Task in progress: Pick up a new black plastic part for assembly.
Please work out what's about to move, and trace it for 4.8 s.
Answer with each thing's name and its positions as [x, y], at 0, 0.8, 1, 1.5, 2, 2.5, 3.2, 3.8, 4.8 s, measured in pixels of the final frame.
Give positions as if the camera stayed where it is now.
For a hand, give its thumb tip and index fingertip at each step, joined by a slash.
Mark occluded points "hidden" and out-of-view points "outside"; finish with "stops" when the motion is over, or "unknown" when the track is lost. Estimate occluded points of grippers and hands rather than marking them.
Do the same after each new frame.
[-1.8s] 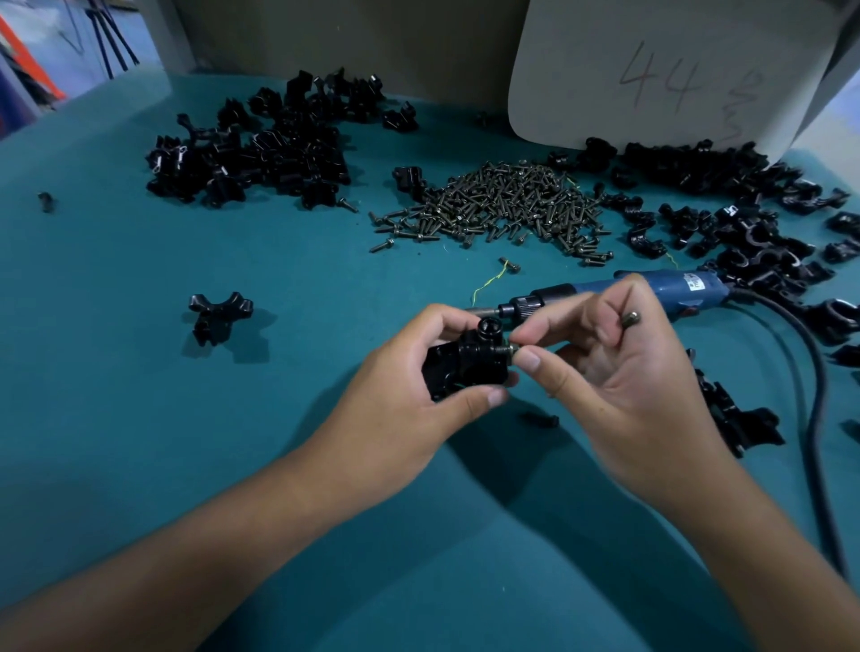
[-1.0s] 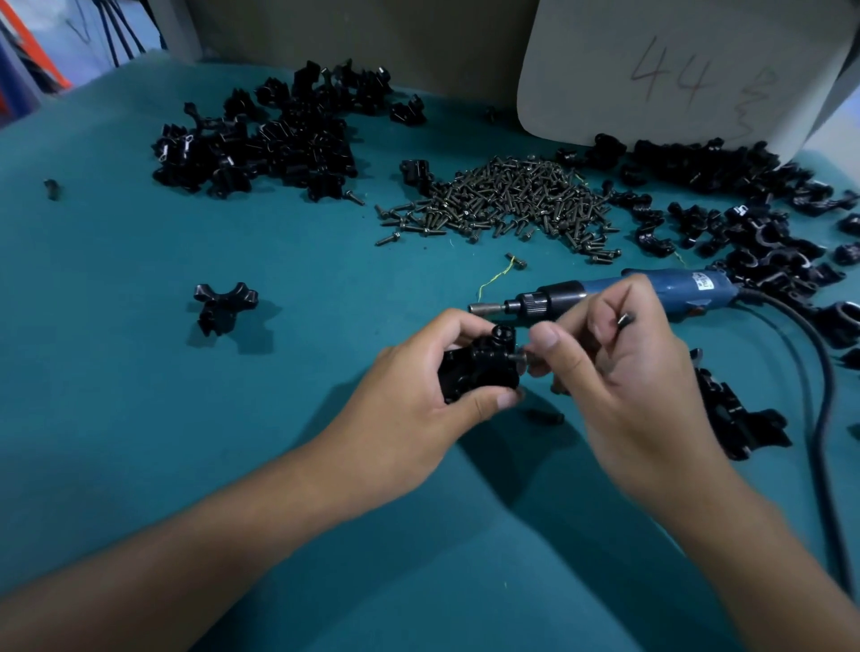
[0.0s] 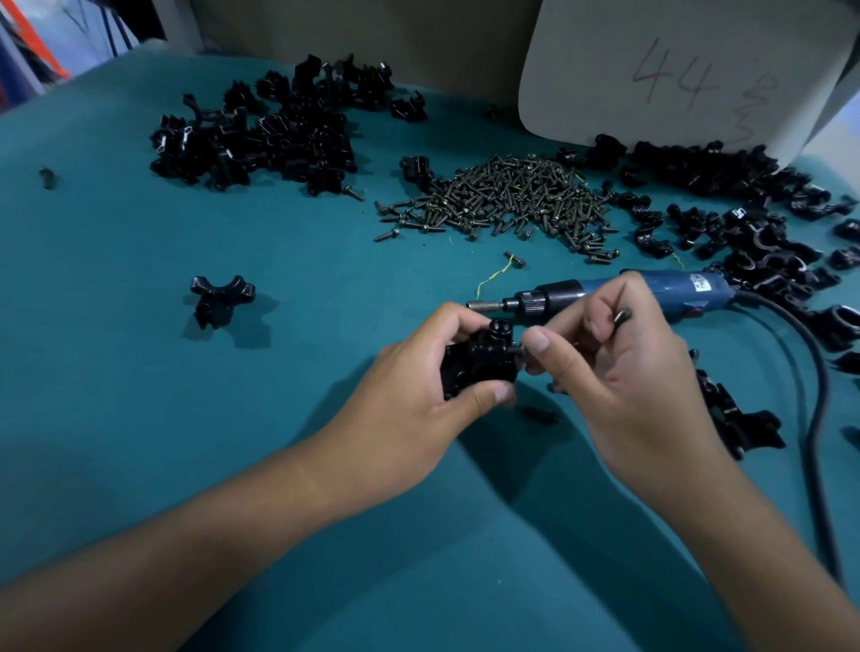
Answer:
black plastic clamp assembly: [481, 360] [455, 336] [458, 337] [468, 348] [468, 350] [471, 351] [474, 354] stops
metal screw: [515, 350] [503, 347] [506, 346] [522, 329] [512, 339] [504, 342] [506, 343] [514, 348] [513, 347]
left hand: [509, 380]/[493, 341] [484, 355]/[475, 324] [494, 360]/[482, 327] [506, 367]/[485, 327] [501, 369]/[486, 333] [503, 374]/[487, 338] [502, 374]/[486, 342] [503, 382]/[494, 347] [511, 376]/[495, 336]
right hand: [536, 324]/[591, 336] [500, 429]/[565, 391] [574, 334]/[575, 365] [524, 343]/[535, 331] [520, 346]/[530, 331] [515, 353]/[513, 329] [514, 341]/[518, 347] [522, 347]/[533, 373] [545, 315]/[531, 354]

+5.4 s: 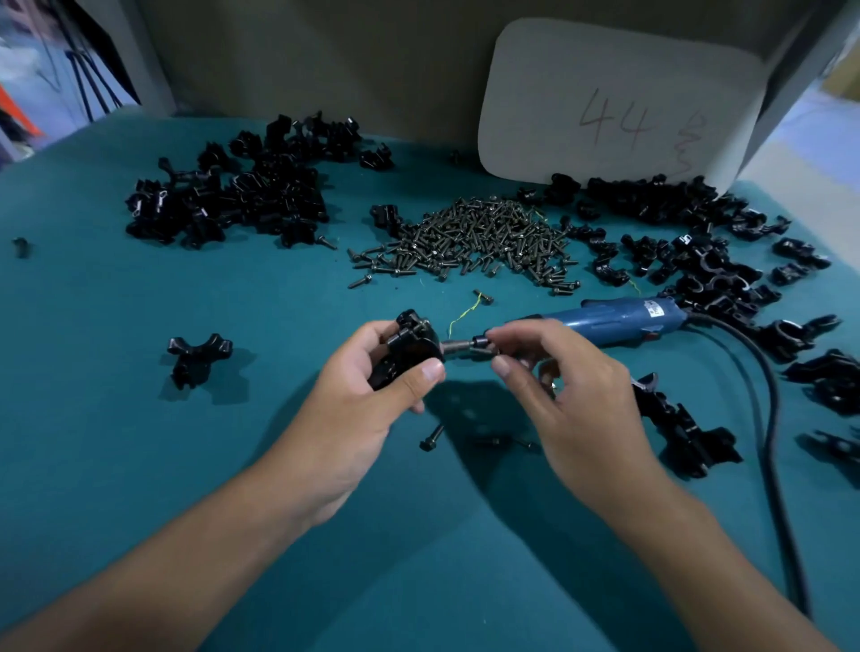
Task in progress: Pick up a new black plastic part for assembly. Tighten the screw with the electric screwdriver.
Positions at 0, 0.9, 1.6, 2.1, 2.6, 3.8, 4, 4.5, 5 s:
black plastic clamp assembly: [407, 350] [442, 362] [441, 356] [447, 377] [453, 383] [445, 389] [432, 380] [386, 345] [392, 332]
blue electric screwdriver: [575, 327] [575, 327] [575, 327] [575, 327] [575, 327] [575, 327] [575, 327] [569, 336] [707, 253]
metal screw: [419, 323] [450, 333] [444, 327] [456, 350] [463, 355] [456, 362] hidden hidden hidden
metal screw: [484, 350] [486, 365] [483, 364] [482, 394] [491, 403] [480, 388] [478, 385] [425, 345] [433, 335]
left hand: [439, 370]/[429, 346] [454, 388]/[457, 355] [448, 381]/[464, 353] [462, 404]/[468, 372] [467, 412]/[475, 379] [462, 416]/[464, 383] [474, 401]/[448, 366] [415, 365]/[397, 331] [409, 354]/[403, 316]
right hand: [500, 358]/[490, 343] [505, 360]/[500, 350] [499, 360]/[496, 353] [482, 379]/[503, 393] [493, 395]/[523, 432] [483, 387]/[500, 423] [505, 312]/[522, 408] [588, 289]/[629, 330] [725, 191]/[740, 198]

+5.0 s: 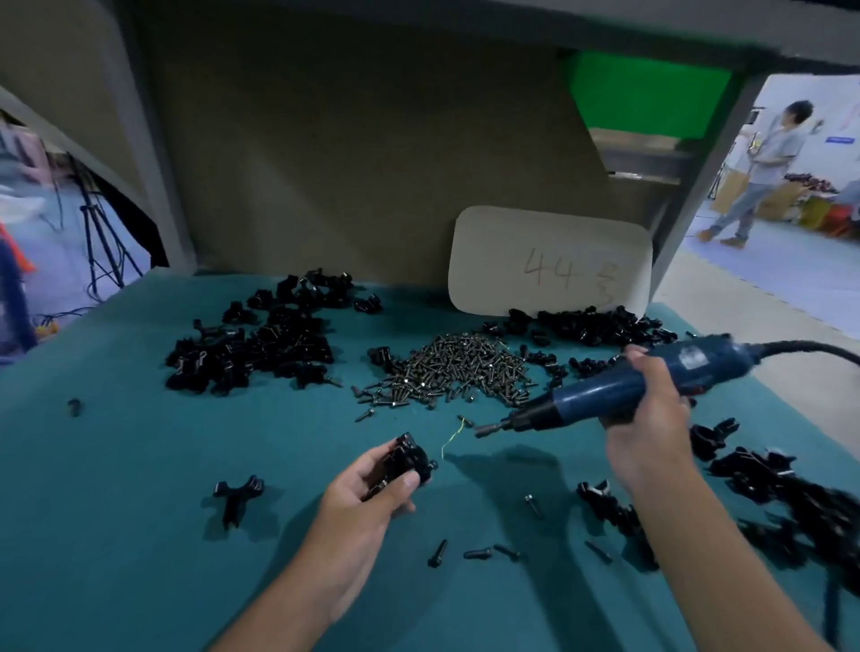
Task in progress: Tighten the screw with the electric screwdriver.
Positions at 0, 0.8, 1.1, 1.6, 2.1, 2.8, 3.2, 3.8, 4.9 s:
black plastic clamp assembly: [400, 465] [421, 492] [428, 502] [423, 508] [423, 504] [421, 501] [437, 530] [421, 495] [420, 496]
blue electric screwdriver: [621, 389] [600, 416] [598, 417] [595, 427] [591, 433] [585, 433] [586, 428] [611, 443] [605, 443]
metal screw: hidden [428, 474] [435, 480] [436, 490] [434, 488] [429, 487] hidden hidden hidden
metal screw: [433, 465] [449, 503] [457, 514] [458, 524] [455, 521] [453, 515] [466, 537] [453, 505] [449, 507]
left hand: [416, 484]/[407, 450] [428, 494]/[431, 471] [435, 501]/[442, 486] [448, 521]/[447, 494] [447, 518]/[440, 488] [443, 518]/[438, 486] [452, 526]/[456, 511] [433, 497]/[439, 477] [432, 501]/[435, 473]
right hand: [619, 353]/[632, 353] [617, 367]/[620, 373] [627, 368]/[627, 370] [632, 379]/[630, 378] [575, 615]/[569, 637] [620, 390]/[617, 397] [630, 383]/[626, 375] [631, 390]/[626, 385] [643, 395]/[643, 395]

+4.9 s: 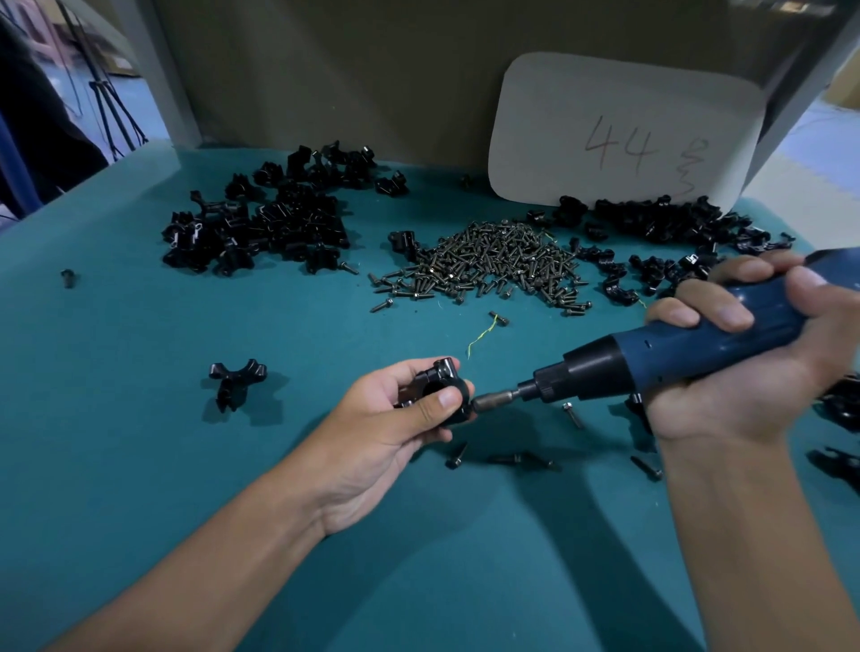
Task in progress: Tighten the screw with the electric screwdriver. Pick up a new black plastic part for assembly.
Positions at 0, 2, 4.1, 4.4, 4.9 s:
black plastic clamp assembly: [438, 391] [428, 371] hidden hidden hidden
blue electric screwdriver: [692, 341] [595, 321] [589, 341] stops
left hand: [452, 397]/[458, 367] [424, 365]/[442, 341] unknown
right hand: [763, 278]/[775, 274] [617, 286]/[621, 309] unknown

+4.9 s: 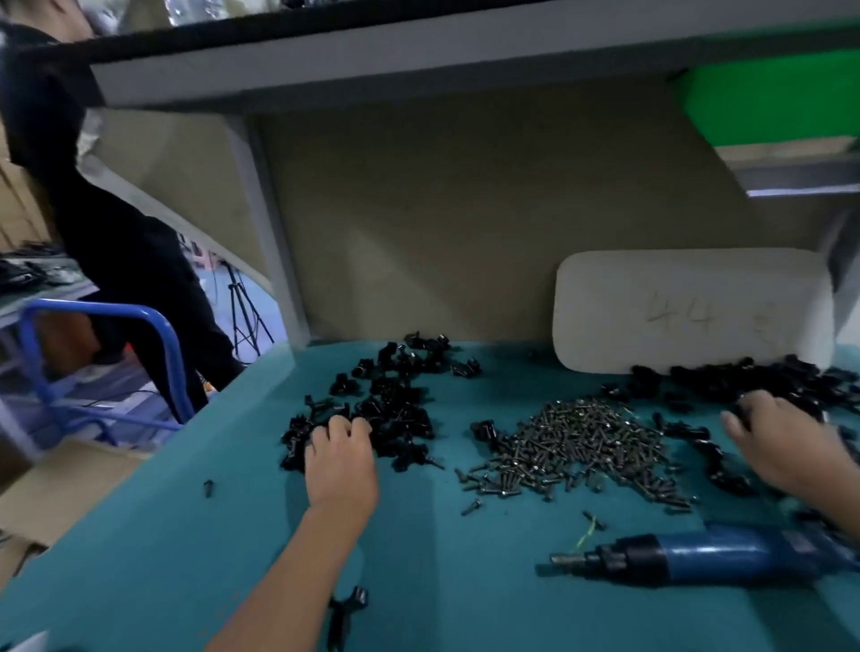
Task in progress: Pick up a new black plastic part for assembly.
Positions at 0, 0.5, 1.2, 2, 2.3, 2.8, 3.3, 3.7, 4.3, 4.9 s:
black plastic clamp body: hidden [481, 512] [583, 623] outside outside [595, 622] [573, 645] outside outside outside
small black plastic clamp half: hidden [679, 574] [675, 625] outside outside [617, 635] [589, 625] [616, 643] hidden hidden
small black plastic clamp half: hidden [717, 621] [708, 644] outside outside outside outside outside [661, 630] [622, 630]
left hand: [361, 453]/[361, 418] [451, 489]/[476, 506] [603, 642]/[611, 595] [621, 645]/outside outside/[617, 636] outside/[599, 580] [553, 620]/[620, 603] outside/[622, 637] [606, 641]/[608, 608] outside/[616, 621]
right hand: [725, 411]/[746, 416] [710, 568]/[632, 583] [651, 624]/[626, 606] outside/[638, 651] outside outside outside outside/[625, 629] [645, 632]/[627, 613] [633, 639]/[613, 590]

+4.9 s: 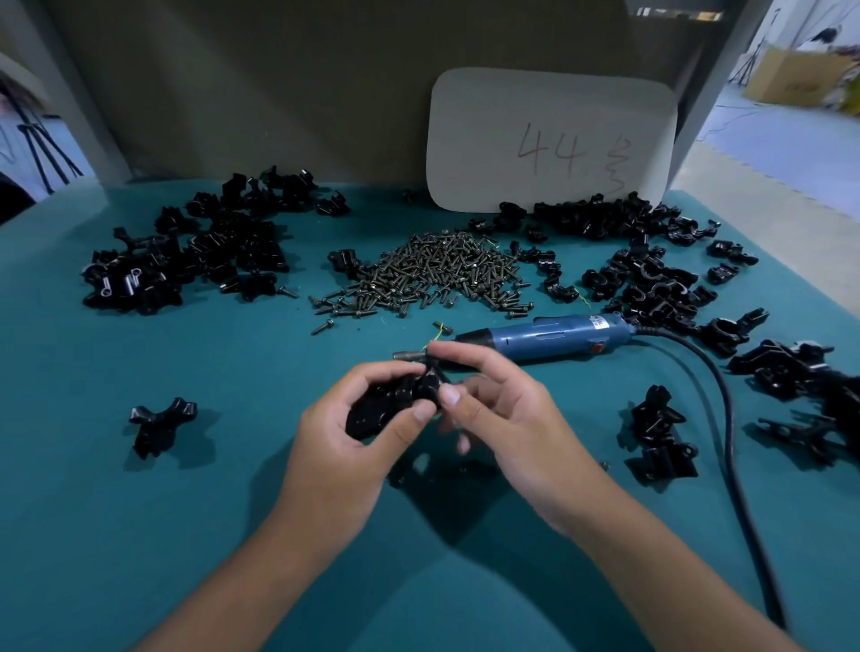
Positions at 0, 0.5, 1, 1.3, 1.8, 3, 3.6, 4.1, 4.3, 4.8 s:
left hand: [432, 404]/[423, 373] [402, 390]/[411, 369] [417, 397]/[426, 361] [416, 401]/[424, 369] [423, 399]/[421, 371] [423, 405]/[423, 381] [406, 394]/[412, 367] [405, 391]/[410, 365] [413, 399]/[418, 370] [428, 405]/[428, 377]
right hand: [440, 388]/[425, 351] [433, 405]/[438, 376] [431, 399]/[430, 366] [427, 404]/[429, 376] [425, 417]/[432, 382] [427, 421]/[434, 387] [485, 291]/[501, 286] [457, 368]/[469, 340] [439, 387]/[465, 350] [439, 386]/[463, 370]

